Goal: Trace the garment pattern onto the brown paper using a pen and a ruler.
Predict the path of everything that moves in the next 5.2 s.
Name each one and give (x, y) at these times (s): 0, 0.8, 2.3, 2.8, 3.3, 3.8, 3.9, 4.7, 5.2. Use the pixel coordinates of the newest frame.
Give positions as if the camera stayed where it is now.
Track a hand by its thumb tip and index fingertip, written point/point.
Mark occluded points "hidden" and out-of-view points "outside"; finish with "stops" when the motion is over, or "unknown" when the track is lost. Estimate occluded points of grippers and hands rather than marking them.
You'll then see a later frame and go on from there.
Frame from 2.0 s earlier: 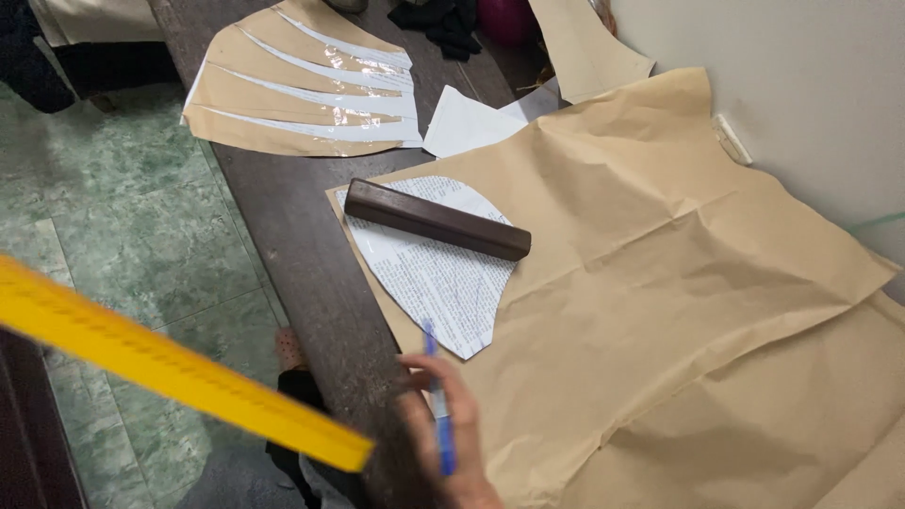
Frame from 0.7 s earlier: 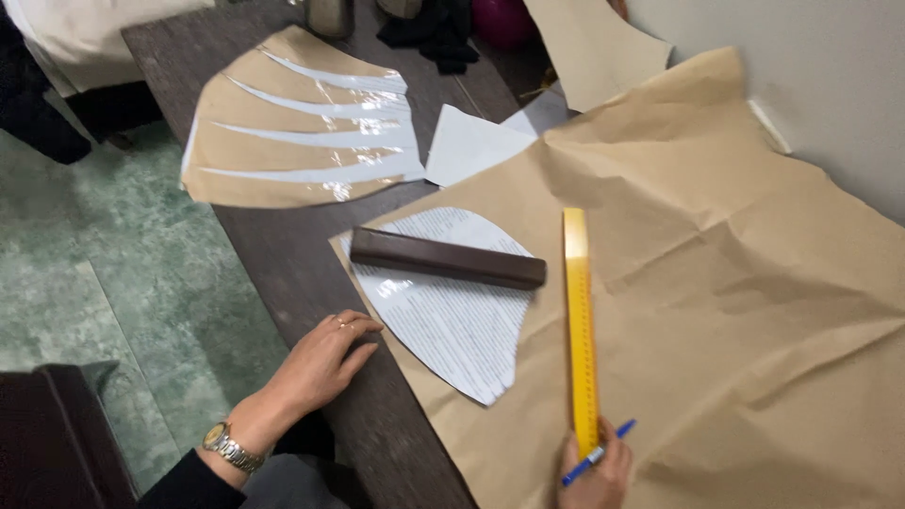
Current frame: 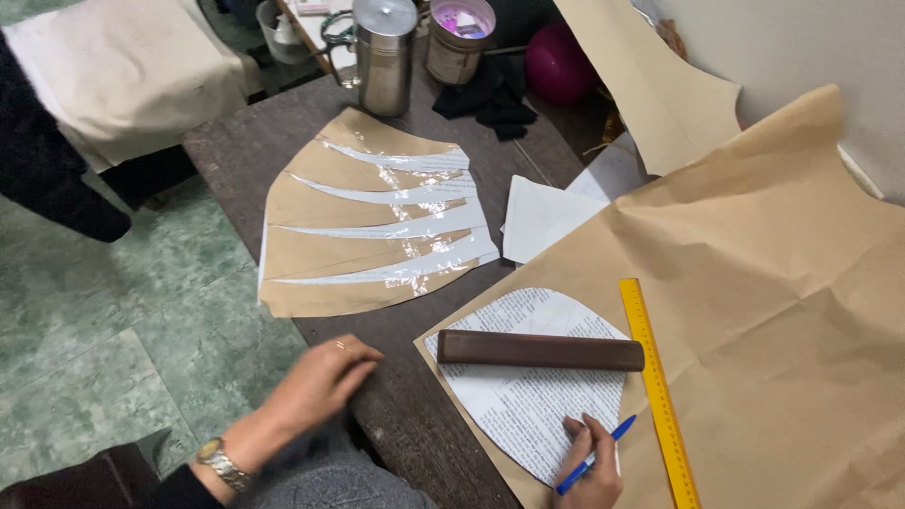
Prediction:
yellow ruler: (663, 410) (663, 410) (663, 410) (647, 376) (632, 345) (96, 160) (118, 183) (173, 279) (209, 272)
blue pen: (595, 455) (589, 456) hidden hidden (678, 463) (460, 363) (472, 347) (483, 286) (542, 374)
brown pattern piece with taped white strips: (375, 215) (375, 215) (375, 215) (375, 215) (375, 215) (375, 215) (375, 215) (354, 214) (415, 296)
left hand: (373, 367)/(382, 361) (435, 364)/(444, 353) (436, 348)/(446, 326) (432, 345)/(444, 326) (466, 338)/(475, 322) (172, 161)/(177, 175) (181, 197)/(178, 202) (215, 260)/(214, 252) (226, 267)/(230, 273)

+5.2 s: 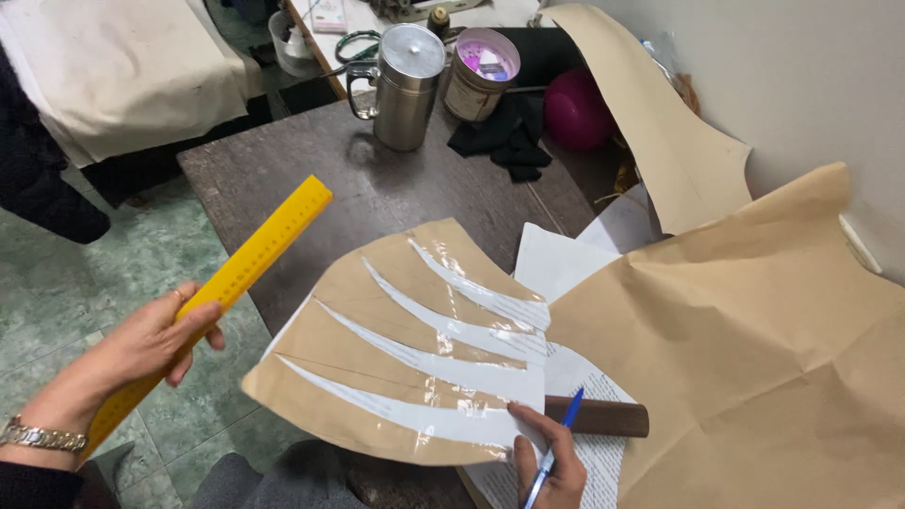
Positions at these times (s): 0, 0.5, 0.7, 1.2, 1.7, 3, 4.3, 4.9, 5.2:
yellow ruler: (198, 314) (224, 284) (236, 262) (247, 263) (244, 261) (241, 238) (346, 239) (449, 274) (470, 265)
blue pen: (553, 452) (545, 463) (540, 462) (538, 459) (535, 455) (535, 451) (473, 389) (645, 472) (593, 435)
brown pattern piece with taped white strips: (417, 346) (412, 360) (409, 360) (403, 358) (398, 358) (391, 360) (355, 249) stops
left hand: (218, 310)/(221, 315) (335, 260)/(342, 234) (350, 243)/(360, 227) (348, 238)/(358, 229) (352, 236)/(360, 226) (354, 226)/(359, 214) (407, 246)/(421, 223) (543, 311)/(552, 301) (561, 312)/(574, 308)
right hand: (520, 440)/(522, 411) (513, 450)/(513, 440) (508, 448)/(508, 441) (507, 447)/(505, 436) (505, 443)/(501, 430) (504, 442)/(501, 432) (444, 386)/(451, 358) (625, 445)/(639, 428) (562, 427)/(580, 404)

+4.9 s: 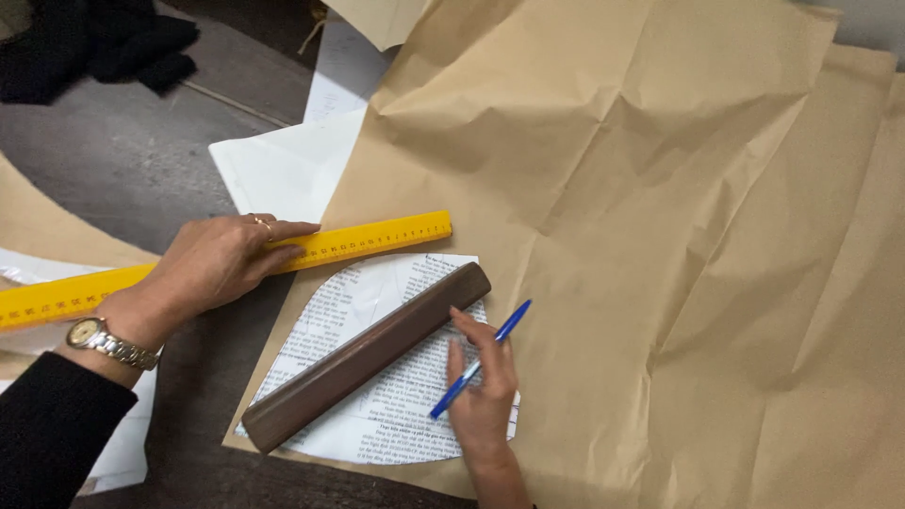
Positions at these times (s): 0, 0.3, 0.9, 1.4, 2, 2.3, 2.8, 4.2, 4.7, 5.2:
yellow ruler: (170, 280) (195, 247) (215, 226) (198, 227) (198, 227) (198, 227) (186, 227) (206, 230) (207, 232) (217, 237)
blue pen: (481, 359) (423, 352) (422, 345) (411, 329) (442, 399) (471, 421) (542, 322) (525, 296) (483, 285) (471, 298)
dark brown weight bar: (368, 356) (368, 356) (368, 356) (374, 348) (403, 414) (418, 433) stops
left hand: (299, 255)/(311, 228) (329, 234)/(349, 215) (338, 228)/(352, 202) (346, 327)/(396, 307) (341, 329)/(394, 320) (338, 327)/(394, 318) (315, 257)/(304, 216) (325, 237)/(335, 221) stops
right hand: (453, 343)/(455, 320) (390, 367)/(388, 336) (398, 359)/(391, 331) (424, 355)/(383, 317) (442, 431)/(418, 393) (432, 457)/(435, 410) (544, 308)/(515, 290) (515, 281)/(506, 273) (458, 274)/(454, 264) (450, 289)/(445, 283)

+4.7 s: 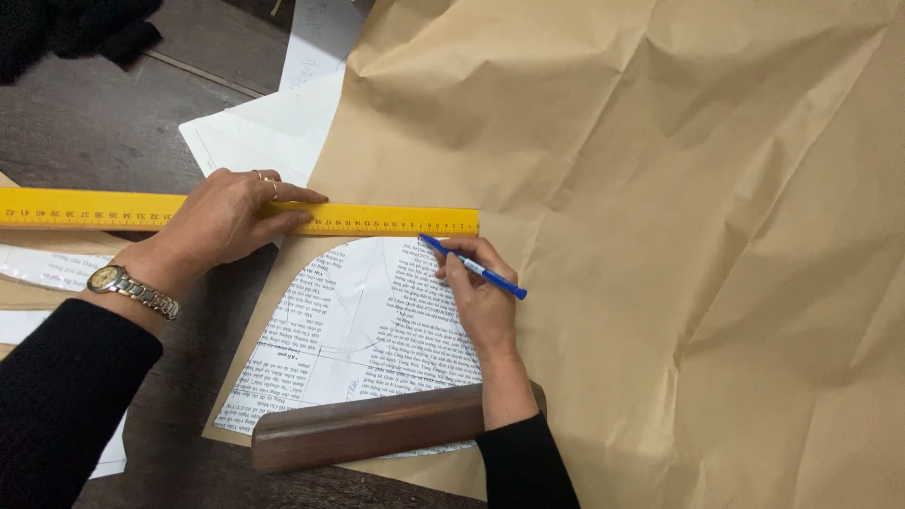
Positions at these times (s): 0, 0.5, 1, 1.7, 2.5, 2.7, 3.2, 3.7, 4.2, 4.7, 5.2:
yellow ruler: (184, 213) (194, 218) (190, 218) (188, 217) (191, 220) (191, 220) (193, 218) (201, 214) (42, 345) (20, 471) outside
blue pen: (474, 267) (460, 283) (472, 272) (464, 267) (464, 266) (462, 268) (462, 267) (474, 261) (471, 270) (476, 331) (469, 386)
left hand: (305, 214)/(320, 196) (301, 215)/(317, 198) (302, 217)/(317, 198) (303, 211)/(312, 196) (304, 206)/(313, 192) (303, 207)/(313, 192) (302, 208)/(312, 193) (303, 210)/(314, 194) (113, 306)/(119, 262) (25, 456)/(34, 416) outside/(68, 478)
right hand: (444, 255)/(440, 245) (436, 273)/(430, 266) (447, 260)/(442, 250) (440, 260)/(431, 246) (440, 257)/(434, 244) (441, 258)/(435, 244) (437, 258)/(430, 245) (447, 250)/(439, 245) (447, 259)/(437, 250) (446, 319)/(440, 306) (441, 379)/(433, 356)

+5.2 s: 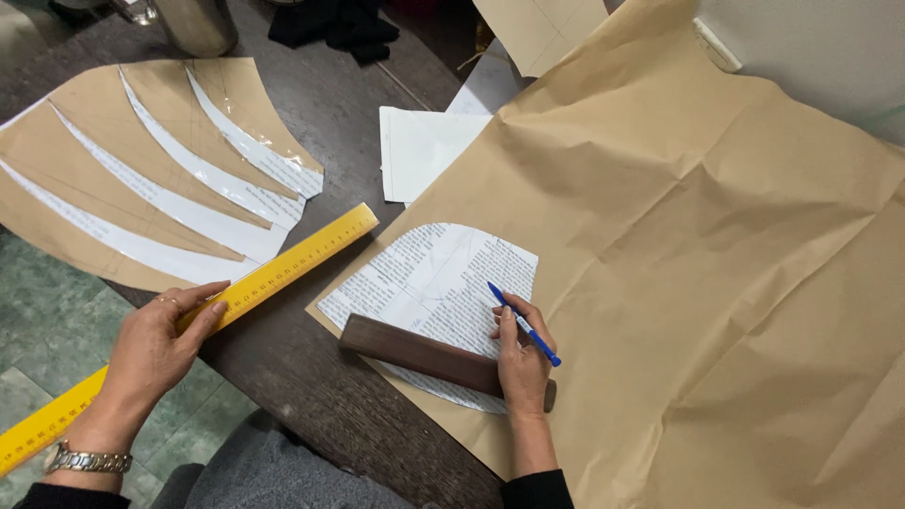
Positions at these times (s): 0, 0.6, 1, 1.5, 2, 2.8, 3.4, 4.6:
yellow ruler: (177, 335) (156, 346) (138, 268) (89, 240) outside outside outside outside
blue pen: (525, 324) (544, 315) (528, 291) (531, 286) (530, 280) (526, 280) stops
left hand: (221, 309)/(227, 287) (197, 317)/(205, 294) (177, 247)/(187, 227) (165, 209)/(174, 190) outside (10, 141)/(2, 137) (16, 94)/(6, 95) (23, 96)/(12, 96)
right hand: (509, 310)/(504, 298) (529, 300)/(521, 288) (516, 274)/(514, 263) (519, 269)/(519, 261) (518, 260)/(516, 259) (514, 260)/(511, 257) stops

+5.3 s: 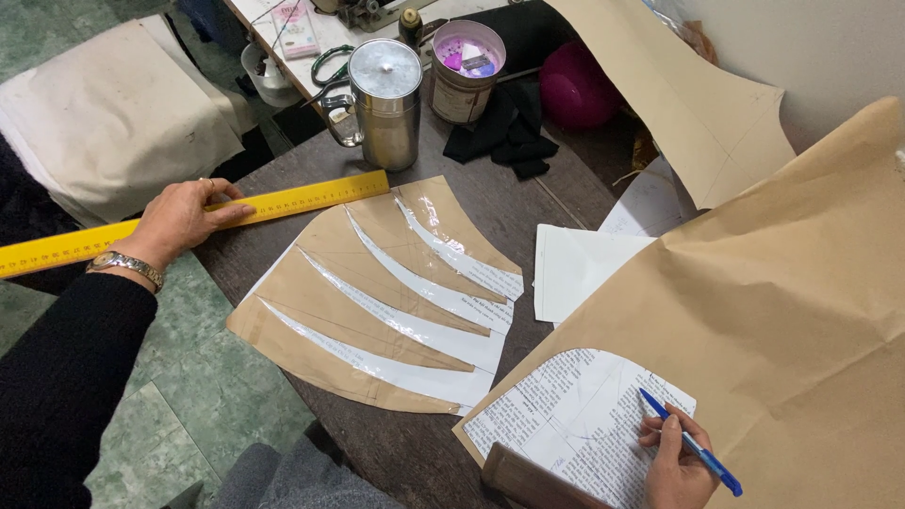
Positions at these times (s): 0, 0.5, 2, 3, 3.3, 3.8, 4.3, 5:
yellow ruler: (181, 225) (171, 234) (140, 326) (180, 261) (184, 257) (185, 242) (184, 240) (193, 241)
left hand: (251, 210)/(239, 204) (240, 215)/(228, 211) (207, 278)/(197, 282) (252, 231)/(245, 230) (254, 234)/(253, 226) (252, 222)/(242, 220) stops

